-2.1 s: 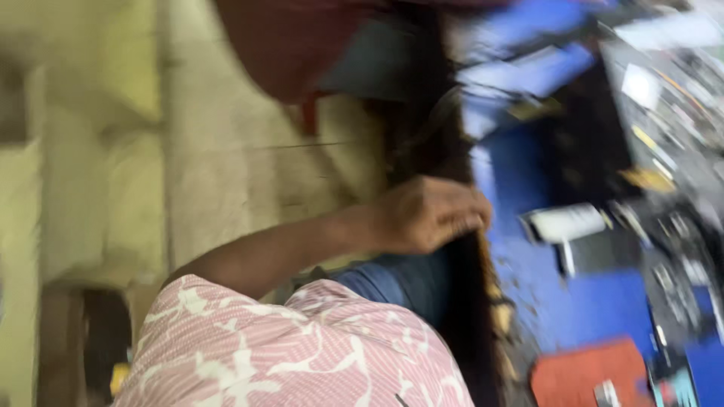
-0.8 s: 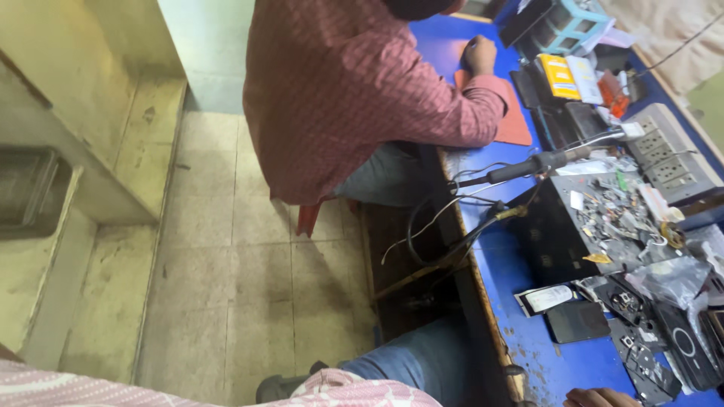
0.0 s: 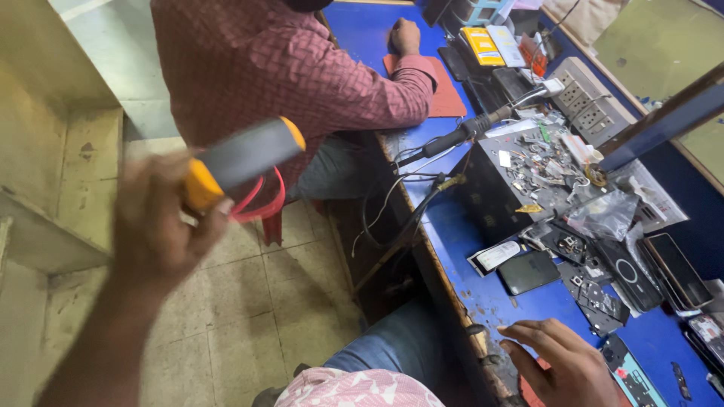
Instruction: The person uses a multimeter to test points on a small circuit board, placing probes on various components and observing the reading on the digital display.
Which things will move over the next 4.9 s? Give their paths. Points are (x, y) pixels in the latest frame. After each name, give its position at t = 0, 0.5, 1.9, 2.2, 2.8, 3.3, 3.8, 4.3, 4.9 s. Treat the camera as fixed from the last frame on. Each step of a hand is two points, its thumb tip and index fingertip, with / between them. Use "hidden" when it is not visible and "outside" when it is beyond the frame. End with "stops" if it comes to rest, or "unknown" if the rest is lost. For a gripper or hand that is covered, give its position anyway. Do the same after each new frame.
orange and black digital multimeter: (232, 167) (389, 302) (479, 369) (443, 380) (536, 372) (581, 387) (568, 390) (542, 385) (556, 374)
red test probe with lead: (251, 200) (350, 266) (238, 290) hidden hidden hidden hidden hidden hidden
left hand: (224, 191)/(196, 168) (374, 312)/(383, 297) (249, 263)/(246, 252) (377, 363)/(405, 335) (505, 399)/(520, 362) outside/(572, 383) outside/(573, 405) (547, 364)/(540, 370) (360, 268)/(349, 264)
right hand: (507, 348)/(507, 331) (422, 326)/(426, 277) (544, 390)/(563, 353) (503, 403)/(533, 368) outside outside outside outside outside/(548, 388)

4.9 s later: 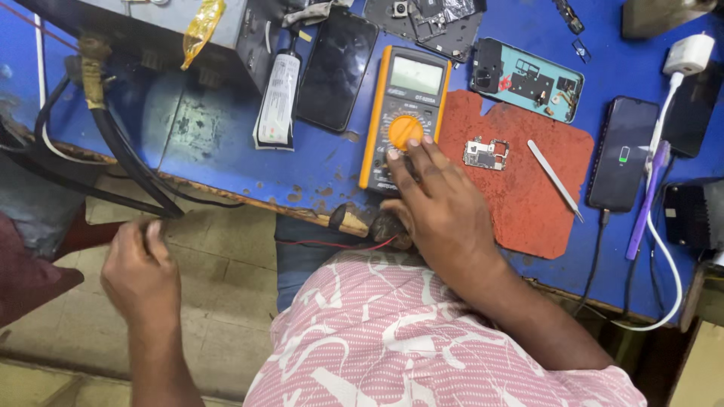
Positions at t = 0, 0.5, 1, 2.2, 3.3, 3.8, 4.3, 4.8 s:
orange and black digital multimeter: (406, 122) (399, 123) (390, 135) (383, 135) (385, 133) (383, 123) stops
red test probe with lead: hidden hidden hidden hidden hidden hidden (281, 266) (257, 326)
left hand: (156, 229)/(149, 234) (340, 233)/(328, 214) (389, 204)/(360, 165) (389, 208)/(340, 164) (394, 212)/(346, 162) (324, 250)/(302, 241) (289, 267)/(280, 270) (264, 321)/(262, 321)
right hand: (397, 201)/(393, 151) (375, 146)/(396, 130) (364, 151)/(380, 142) (382, 167)/(365, 151) (433, 193)/(423, 180) (414, 218)/(406, 208) (367, 236)/(353, 215) (369, 238)/(350, 218)

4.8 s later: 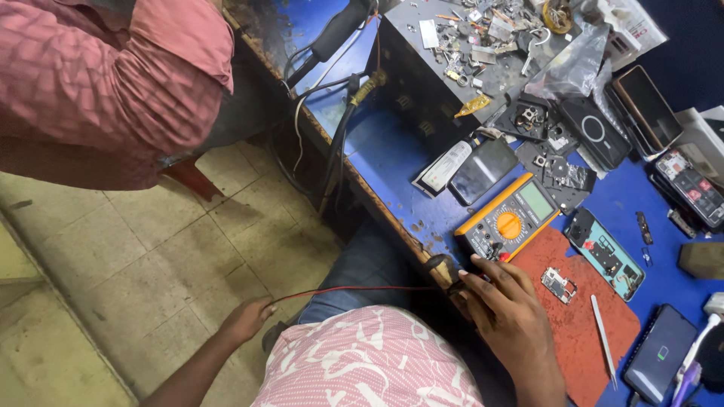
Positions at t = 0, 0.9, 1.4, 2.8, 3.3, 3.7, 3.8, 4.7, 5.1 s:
orange and black digital multimeter: (511, 222) (511, 222) (511, 222) (511, 222) (511, 222) (511, 222) (511, 222) (519, 227) (542, 229)
red test probe with lead: (269, 304) (355, 291) (493, 354) (546, 326) (547, 330) (549, 345) (561, 362) (569, 359) (583, 366)
black test probe with lead: hidden (341, 290) (485, 342) (481, 281) (480, 281) (478, 283) (477, 284) (518, 253) (543, 255)
left hand: (278, 304)/(275, 303) (349, 302)/(356, 300) (484, 375)/(509, 396) (490, 284)/(506, 268) (490, 274)/(506, 260) (492, 269)/(511, 253) (491, 265)/(516, 255) (525, 240)/(541, 230) (562, 246)/(576, 236)
right hand: (463, 294)/(464, 270) (441, 314)/(447, 295) (486, 343)/(511, 332) (532, 312)/(543, 299) (531, 312)/(542, 300) (537, 323)/(550, 315) (546, 331)/(563, 326) (550, 330)/(571, 328) (561, 336)/(582, 336)

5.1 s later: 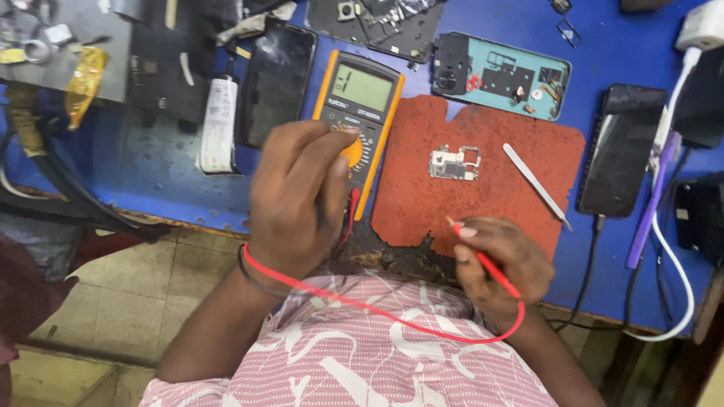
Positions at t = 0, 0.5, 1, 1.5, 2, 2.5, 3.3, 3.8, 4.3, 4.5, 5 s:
red test probe with lead: (488, 263) (518, 202) (502, 196) (523, 201) (525, 205) (490, 231) (510, 231) stops
black test probe with lead: (324, 197) (437, 214) (442, 203) (441, 200) (432, 222) (429, 225) (428, 232) stops
small phone circuit board: (455, 163) (463, 169) (461, 172) (459, 179) (454, 203) stops
left hand: (348, 161)/(347, 141) (451, 203)/(457, 184) (456, 191)/(463, 167) (454, 188)/(460, 162) (442, 212)/(450, 194) (445, 218)/(446, 200) (439, 224)/(448, 204) stops
right hand: (456, 238)/(468, 231) (499, 193)/(503, 180) (485, 188)/(492, 175) (498, 187)/(505, 181) (505, 196)/(518, 189) (467, 219)/(476, 212) (492, 217)/(499, 212) stops

